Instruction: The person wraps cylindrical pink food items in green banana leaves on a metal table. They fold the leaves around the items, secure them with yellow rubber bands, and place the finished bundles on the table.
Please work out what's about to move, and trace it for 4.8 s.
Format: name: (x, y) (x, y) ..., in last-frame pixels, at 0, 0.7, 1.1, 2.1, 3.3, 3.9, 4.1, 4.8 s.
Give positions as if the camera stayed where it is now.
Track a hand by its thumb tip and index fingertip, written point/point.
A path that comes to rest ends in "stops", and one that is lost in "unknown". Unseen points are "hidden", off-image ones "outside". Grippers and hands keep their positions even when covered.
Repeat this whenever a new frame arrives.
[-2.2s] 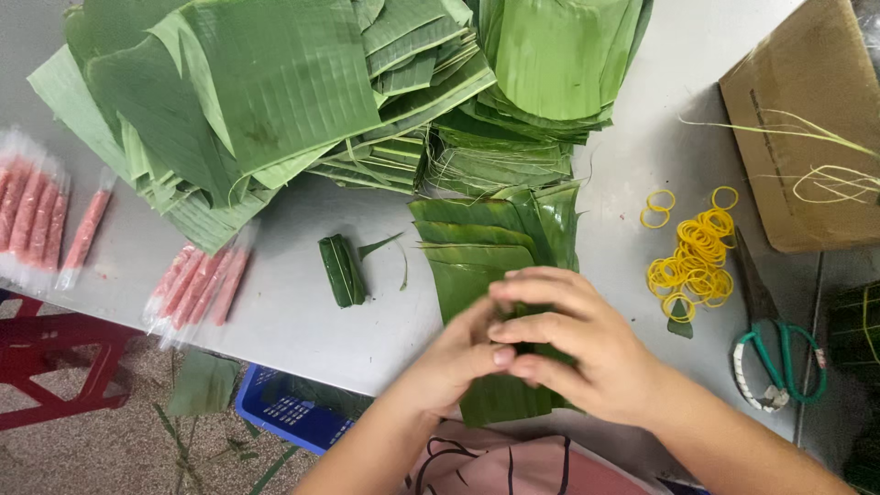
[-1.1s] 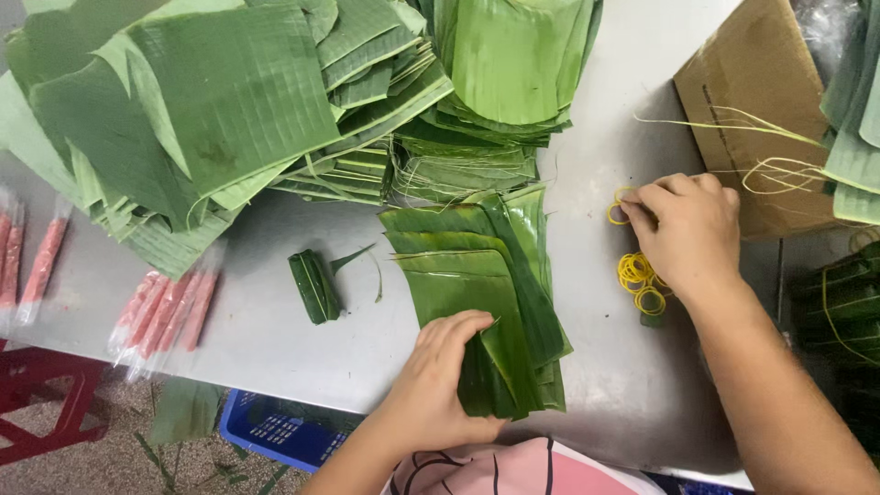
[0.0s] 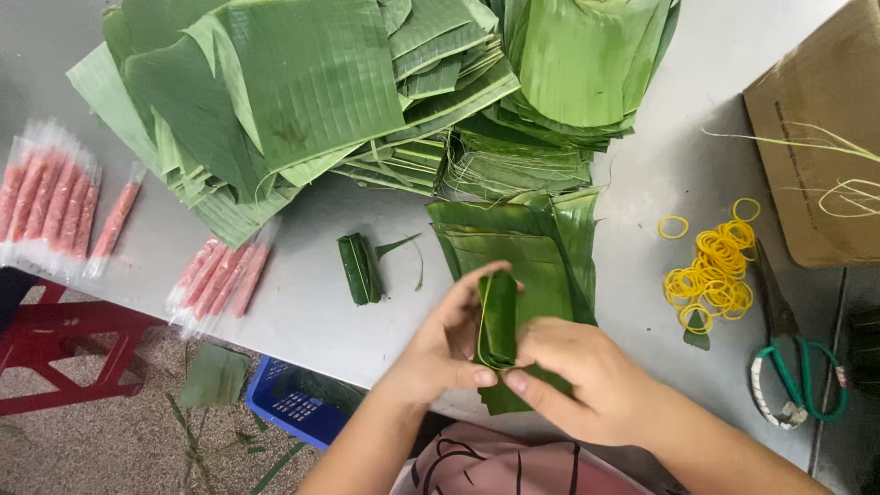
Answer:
rolled banana leaf bundle: (496, 319) (510, 344) (493, 360) hidden (401, 285) stops
yellow rubber band: (485, 323) (505, 359) (511, 368) hidden hidden hidden hidden hidden
square banana leaf sheet: (309, 80) (309, 80) (309, 80) (334, 219) (245, 268) (393, 297) (452, 323) (518, 316)
narrow banana leaf strip: hidden hidden hidden hidden (254, 179) (389, 98) stops
left hand: (495, 387)/(503, 272) (541, 398)/(471, 289) (499, 432)/(493, 299) (311, 250)/(311, 220) (237, 263)/(243, 215) (393, 271)/(428, 269) (417, 288)/(451, 284) (512, 415)/(518, 347)
right hand: (508, 383)/(517, 374) (539, 364)/(504, 311) (520, 309)/(494, 313) (416, 333)/(389, 283) (300, 148)/(338, 187) (398, 300)/(353, 257) (469, 420)/(435, 347) (603, 324)/(594, 289)

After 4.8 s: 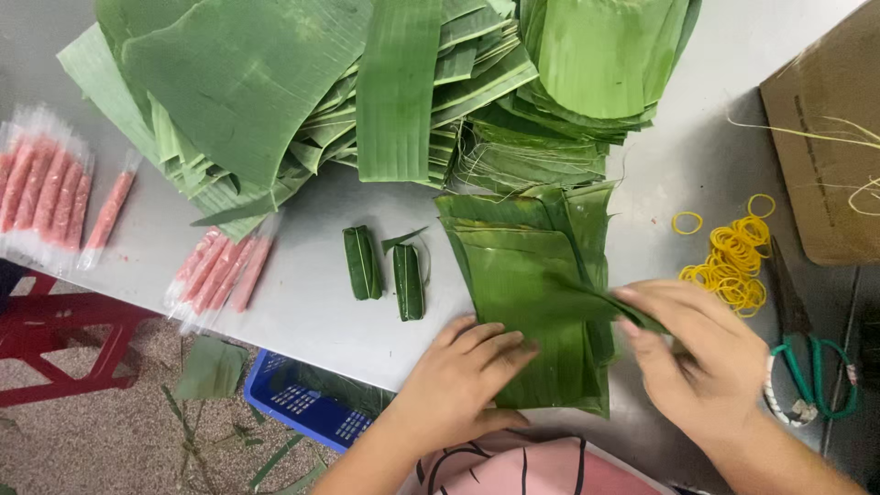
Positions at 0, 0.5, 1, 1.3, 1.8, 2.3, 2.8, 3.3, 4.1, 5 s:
rolled banana leaf bundle: hidden hidden hidden hidden hidden hidden (531, 306) (524, 297) (532, 328) (527, 259)
square banana leaf sheet: (529, 316) (531, 297) (533, 296) (534, 296) (540, 300) (539, 295) (536, 276) hidden hidden hidden
pink food stick in plastic: (252, 272) (252, 272) (268, 259) (396, 314) (543, 338) (549, 334) hidden hidden hidden hidden
left hand: (522, 417)/(528, 347) (295, 260)/(288, 248) (281, 270)/(256, 275) (381, 316)/(375, 293) (498, 334)/(480, 341) (533, 350)/(529, 332) (520, 318)/(513, 297) (524, 399)/(521, 376) (522, 349)/(522, 315) (517, 278)/(511, 228)
right hand: (619, 326)/(611, 290) (535, 365)/(516, 335) (529, 371)/(516, 337) (531, 363)/(516, 320) (568, 347)/(586, 353) (560, 352)/(549, 324) (550, 323)/(544, 296) (548, 329)/(539, 294) (550, 350)/(544, 316) (543, 281)/(540, 239)

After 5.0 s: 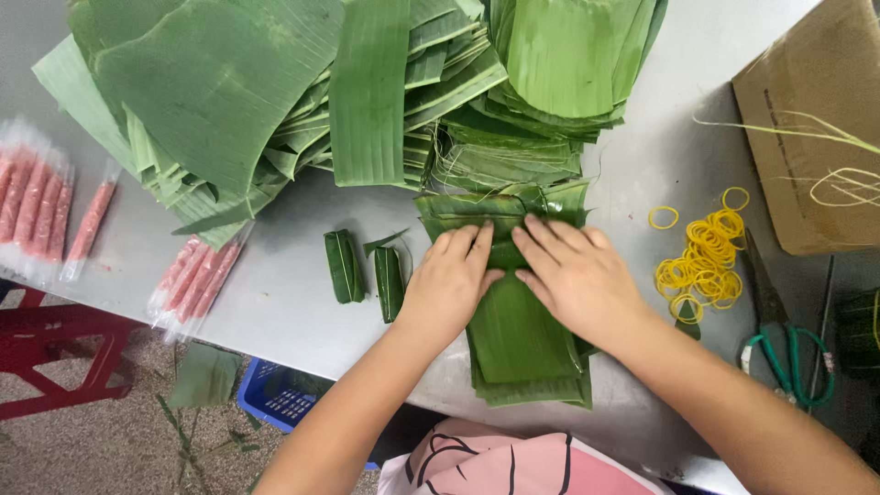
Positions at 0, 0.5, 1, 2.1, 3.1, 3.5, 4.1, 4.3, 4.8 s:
rolled banana leaf bundle: (506, 253) (508, 289) (518, 325) (497, 337) (553, 349) (529, 331) (474, 302) (461, 308) (433, 331)
yellow rubber band: (663, 217) (663, 217) (663, 217) (663, 217) (663, 217) (608, 244) (498, 297) (459, 317) (444, 348)
left hand: (497, 273)/(489, 223) (500, 305)/(509, 261) (502, 358)/(499, 264) (500, 353)/(532, 301) (554, 401)/(538, 299) (542, 397)/(510, 273) (505, 349)/(457, 240) (475, 376)/(453, 257) (489, 355)/(400, 295)
right hand: (523, 274)/(517, 233) (525, 310)/(513, 246) (527, 384)/(523, 288) (504, 389)/(491, 336) (603, 266)/(600, 248) (606, 263)/(607, 256) (534, 382)/(525, 368) (498, 385)/(502, 372) (563, 296)/(497, 283)

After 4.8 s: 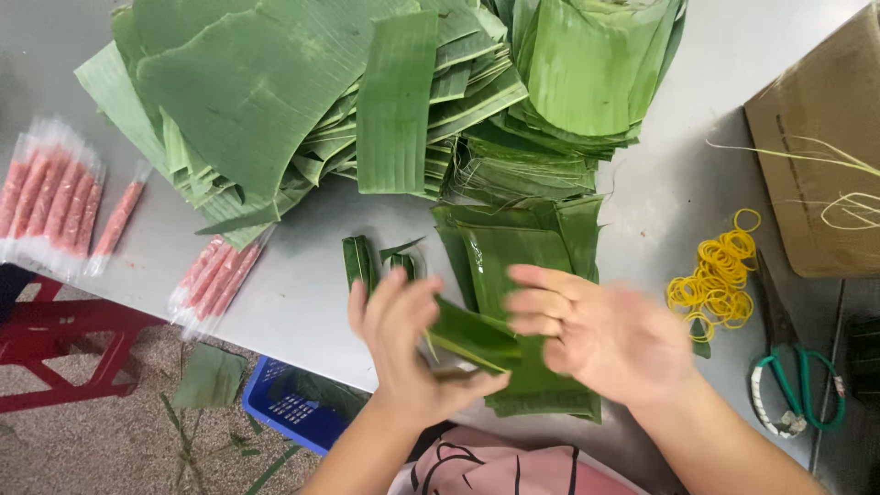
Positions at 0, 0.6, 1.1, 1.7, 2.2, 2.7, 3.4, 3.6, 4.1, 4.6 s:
rolled banana leaf bundle: (472, 337) (473, 308) (390, 304) (343, 309) stops
yellow rubber band: (474, 355) (476, 301) hidden hidden hidden hidden hidden hidden hidden hidden
narrow banana leaf strip: (396, 103) (396, 103) (396, 103) (431, 106) (337, 178) (319, 205) (297, 237) (272, 245) (209, 267) hidden
large curved banana leaf: (252, 94) (252, 94) (252, 94) (252, 90) (232, 94) (364, 173) (435, 182) (402, 242) (417, 289) (350, 315)
left hand: (509, 366)/(428, 301) (502, 366)/(467, 262) (421, 351)/(383, 255) (238, 195)/(256, 183) (253, 164)/(285, 153) (363, 249)/(363, 223) (298, 240)/(312, 207) (381, 295)/(390, 262) (277, 276)/(294, 258) (399, 343)/(403, 317)
right hand: (588, 311)/(520, 294) (502, 315)/(471, 297) (443, 264)/(430, 247) (463, 193)/(471, 135) (425, 236)/(404, 211) (439, 277)/(465, 280) (509, 352)/(476, 318) (445, 361)/(433, 315) (462, 394)/(447, 390) (430, 357)/(434, 318)

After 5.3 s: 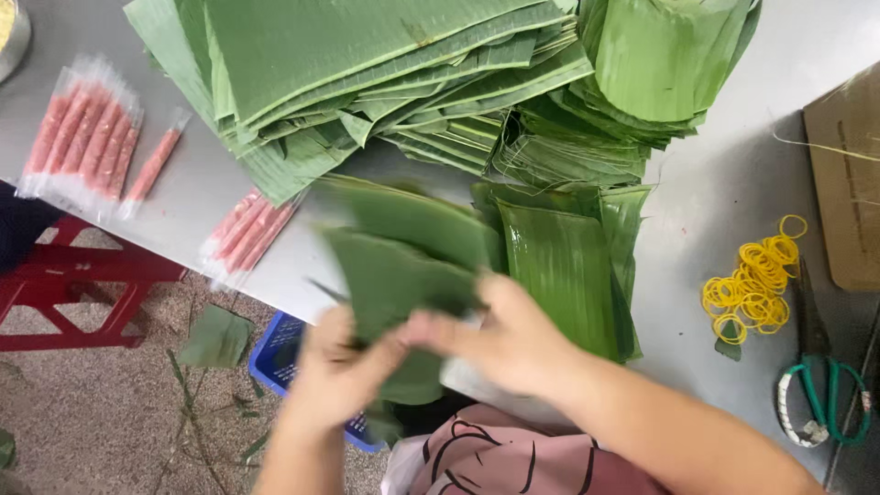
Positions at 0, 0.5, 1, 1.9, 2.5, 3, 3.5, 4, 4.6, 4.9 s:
large curved banana leaf: (406, 268) (568, 185) (669, 146) (506, 328) (507, 366) (554, 290) (554, 291) (558, 293) (566, 294) (561, 278)
pink food stick in plastic: (274, 232) (274, 232) (274, 232) (274, 232) (274, 232) (274, 232) (279, 211) (535, 310) (582, 321) hidden
left hand: (401, 342)/(406, 316) (386, 315)/(402, 353) (365, 306)/(382, 322) (506, 331)/(524, 309) (509, 398)/(500, 360) (300, 284)/(272, 281) (254, 201)/(240, 195) (505, 311)/(508, 296) (550, 349)/(545, 325) (562, 322)/(554, 306)
right hand: (422, 336)/(413, 280) (552, 216)/(553, 174) (675, 160)/(678, 123) (521, 420)/(511, 366) (521, 355)/(505, 334) (545, 351)/(534, 318) (547, 352)/(539, 322) (576, 343)/(571, 329) (578, 354)/(592, 331) (588, 328)/(586, 310)

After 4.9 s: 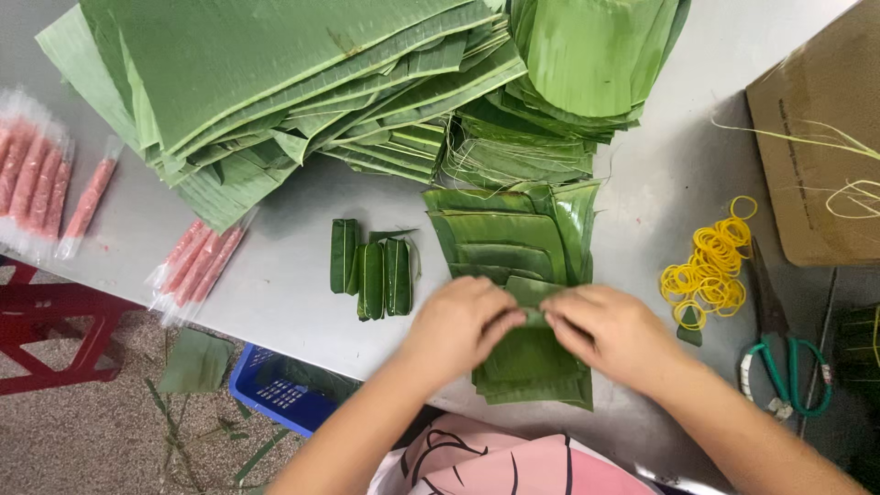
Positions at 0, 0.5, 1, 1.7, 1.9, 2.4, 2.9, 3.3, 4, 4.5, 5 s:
rolled banana leaf bundle: (533, 316) (529, 288) (503, 287) (520, 305) (520, 314) (532, 279) (508, 231) (524, 277) (526, 310) (543, 356) (559, 356)
left hand: (521, 319)/(512, 304) (517, 297)/(512, 278) (504, 388)/(505, 365) (514, 300)/(507, 284) (511, 335)/(508, 305) (514, 293)/(516, 268) (507, 248)/(498, 202) (522, 299)/(524, 246) (523, 388)/(519, 265) (510, 364)/(570, 305) (543, 421)/(545, 301)
right hand: (548, 322)/(544, 304) (543, 303)/(540, 279) (533, 311)/(529, 287) (535, 332)/(527, 301) (537, 333)/(531, 298) (540, 297)/(532, 263) (524, 253)/(521, 211) (556, 277)/(538, 221) (535, 382)/(519, 296) (531, 371)/(517, 345) (559, 305)/(537, 295)

